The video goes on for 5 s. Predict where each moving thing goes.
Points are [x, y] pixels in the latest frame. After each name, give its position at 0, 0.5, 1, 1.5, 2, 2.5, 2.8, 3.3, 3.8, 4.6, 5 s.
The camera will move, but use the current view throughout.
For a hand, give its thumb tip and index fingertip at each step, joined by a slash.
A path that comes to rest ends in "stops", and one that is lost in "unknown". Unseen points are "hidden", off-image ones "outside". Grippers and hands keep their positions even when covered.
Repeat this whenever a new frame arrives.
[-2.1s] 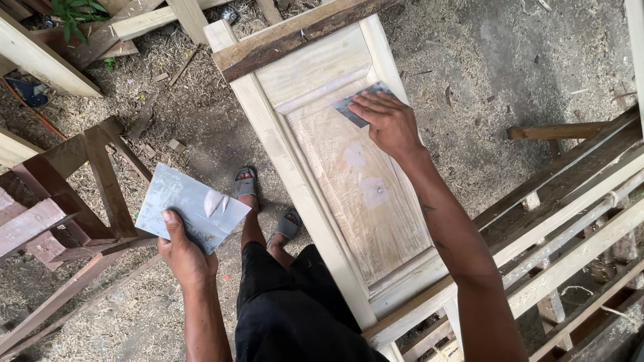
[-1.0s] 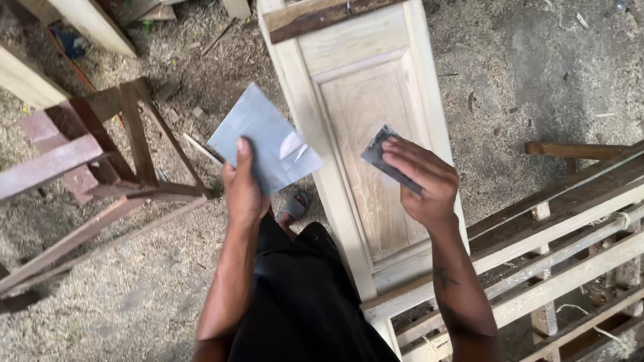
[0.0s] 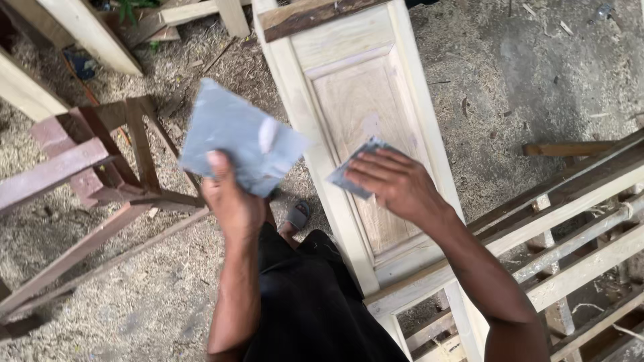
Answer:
large metal putty plate: [240, 139] [173, 179] [188, 172] [189, 176] [189, 176] [190, 177] [191, 175] [192, 176] [257, 149] [258, 182] [259, 160]
small metal putty scraper: [364, 168] [358, 85] [351, 85] [365, 90] [356, 86] [361, 90] [351, 89] [389, 58] [344, 209] [345, 207] [380, 204]
left hand: [217, 154]/[238, 153] [138, 190]/[155, 175] [158, 177]/[171, 168] [159, 182]/[172, 171] [159, 177]/[175, 172] [162, 181]/[176, 175] [162, 182]/[177, 173] [161, 181]/[177, 171] [226, 150]/[247, 136] [223, 186]/[247, 162] [233, 163]/[253, 188]
right hand: [369, 173]/[349, 175] [367, 98]/[347, 84] [362, 103]/[340, 83] [370, 104]/[353, 89] [362, 99]/[342, 84] [373, 103]/[352, 89] [362, 103]/[342, 91] [384, 68]/[386, 61] [329, 227]/[336, 216] [333, 211]/[334, 202] [394, 213]/[379, 204]

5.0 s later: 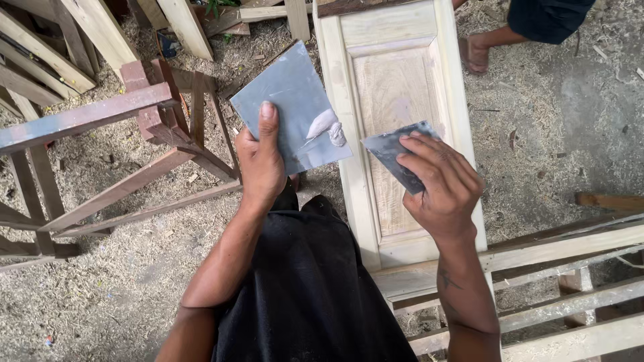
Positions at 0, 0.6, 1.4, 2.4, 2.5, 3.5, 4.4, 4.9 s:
large metal putty plate: [292, 109] [288, 48] outside [415, 1] [418, 2] [416, 12] [407, 16] [410, 14]
small metal putty scraper: [404, 155] [381, 115] [409, 62] [459, 140] [459, 140] [480, 113] [461, 116] [484, 124]
left hand: [268, 107]/[284, 137] [264, 40]/[282, 61] outside outside outside outside/[403, 0] outside/[393, 3] outside/[398, 2]
right hand: [417, 165]/[404, 154] [404, 119]/[379, 111] [415, 70]/[416, 61] [451, 155]/[456, 133] [451, 155]/[455, 133] [488, 125]/[487, 109] [472, 133]/[467, 115] [491, 132]/[490, 124]

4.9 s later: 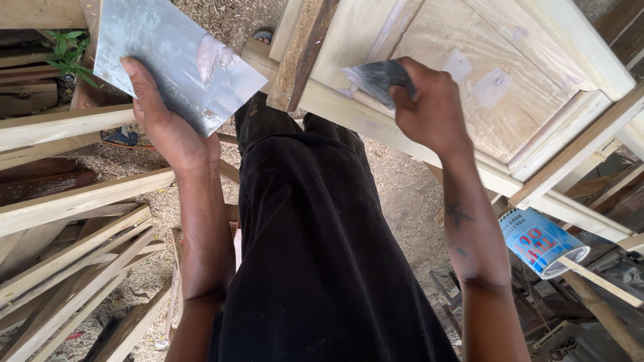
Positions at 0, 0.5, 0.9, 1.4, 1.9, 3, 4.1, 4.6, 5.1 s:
large metal putty plate: [172, 58] [176, 56] [174, 49] [295, 55] [243, 69] [189, 49] [251, 50] [237, 34] [273, 46]
small metal putty scraper: [380, 81] [346, 80] [398, 85] [394, 141] [392, 94] [360, 94] [388, 90] [397, 145] [395, 92]
left hand: [127, 73]/[147, 42] [131, 73]/[147, 41] [132, 61]/[144, 33] [244, 55]/[285, 19] [176, 76]/[221, 28] [126, 60]/[161, 13] [199, 50]/[240, 23] [178, 41]/outside [206, 47]/[250, 1]
right hand: [395, 88]/[387, 75] [367, 90]/[356, 70] [408, 90]/[406, 86] [385, 174]/[400, 153] [398, 104]/[385, 84] [379, 111]/[362, 90] [408, 105]/[385, 89] [396, 163]/[405, 156] [396, 103]/[392, 97]

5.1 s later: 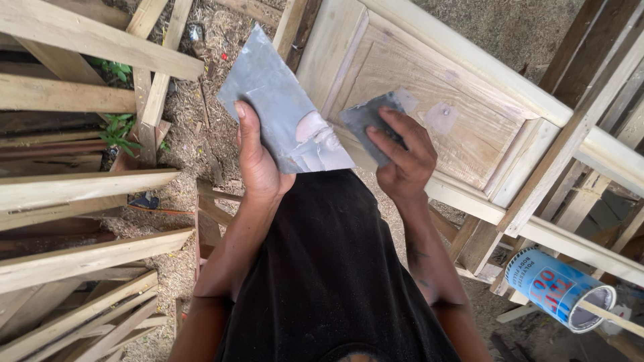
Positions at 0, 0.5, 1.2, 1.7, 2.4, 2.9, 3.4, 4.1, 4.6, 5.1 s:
large metal putty plate: [282, 106] [311, 80] [227, 78] [234, 87] [238, 79] [233, 83] [235, 82] [221, 68] [220, 74] [219, 68]
small metal putty scraper: [376, 126] [401, 126] [417, 101] [423, 99] [410, 118] [424, 106] [420, 113] [425, 110] [413, 93] [404, 99]
left hand: [238, 109]/[266, 82] [290, 80]/[304, 86] [194, 65]/[202, 58] [206, 75]/[216, 70] [209, 65]/[220, 65] [205, 66]/[217, 71] [207, 67]/[222, 71] [195, 44]/[205, 52] [188, 54]/[202, 57] [190, 49]/[203, 51]
right hand: [380, 135]/[373, 129] [397, 136]/[382, 132] [429, 118]/[420, 95] [419, 115]/[412, 85] [406, 135]/[404, 104] [409, 119]/[416, 88] [401, 122]/[409, 95] [422, 127]/[417, 92] [402, 105]/[403, 73] [391, 107]/[394, 77]

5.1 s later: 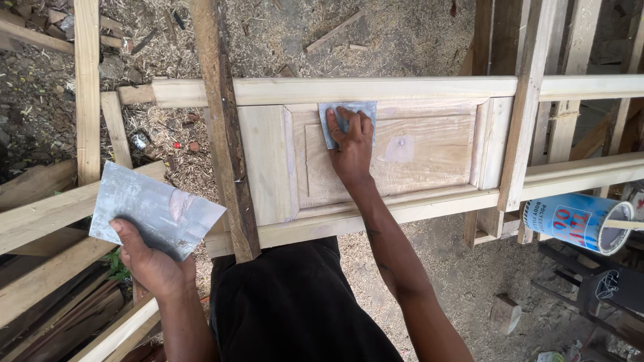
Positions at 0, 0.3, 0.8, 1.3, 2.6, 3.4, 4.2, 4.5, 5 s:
large metal putty plate: [152, 211] [154, 219] [171, 191] [188, 163] [168, 185] [174, 191] [171, 200] [205, 183] [263, 173]
small metal putty scraper: [347, 124] [344, 122] [340, 86] [355, 146] [353, 121] [325, 103] [333, 106] [343, 146] [359, 200]
left hand: [113, 225]/[129, 198] [112, 230]/[122, 203] [288, 137]/[284, 120] [151, 166]/[161, 140] [126, 194]/[143, 167] [137, 198]/[149, 177] [130, 209]/[142, 181] [171, 195]/[184, 167] [244, 177]/[267, 186]
right hand: [339, 134]/[328, 109] [336, 138]/[326, 112] [322, 97]/[314, 84] [362, 159]/[349, 133] [349, 139]/[335, 116] [320, 118]/[306, 93] [329, 112]/[310, 95] [356, 152]/[335, 136] [333, 210]/[334, 209]

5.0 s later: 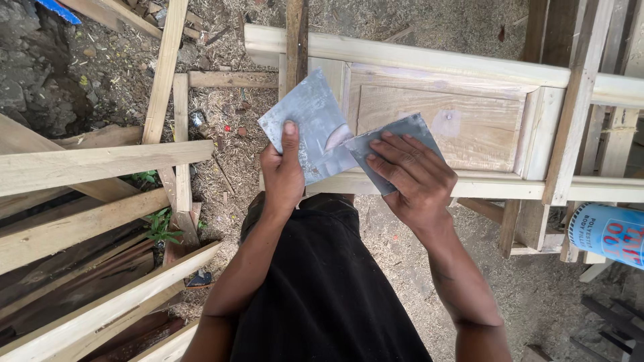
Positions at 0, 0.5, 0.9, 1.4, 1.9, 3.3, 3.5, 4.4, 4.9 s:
large metal putty plate: [307, 128] [319, 132] [316, 130] [252, 118] [269, 149] [439, 184] [448, 206] [412, 179] [457, 158]
small metal putty scraper: [395, 152] [380, 164] [375, 163] [359, 179] [343, 180] [453, 227] [461, 246] [442, 203] [484, 240]
left hand: [291, 126]/[307, 144] [304, 131]/[320, 145] [301, 130]/[312, 156] [218, 128]/[236, 110] [239, 158]/[261, 135] [425, 201]/[423, 213] [440, 219]/[425, 234] [411, 181]/[396, 190] [439, 168]/[443, 162]
right hand: [370, 162]/[370, 159] [358, 176]/[353, 168] [357, 169]/[351, 165] [340, 196]/[347, 191] [321, 205]/[330, 194] [439, 240]/[467, 228] [459, 248]/[479, 241] [447, 206]/[449, 202] [478, 238]/[493, 235]

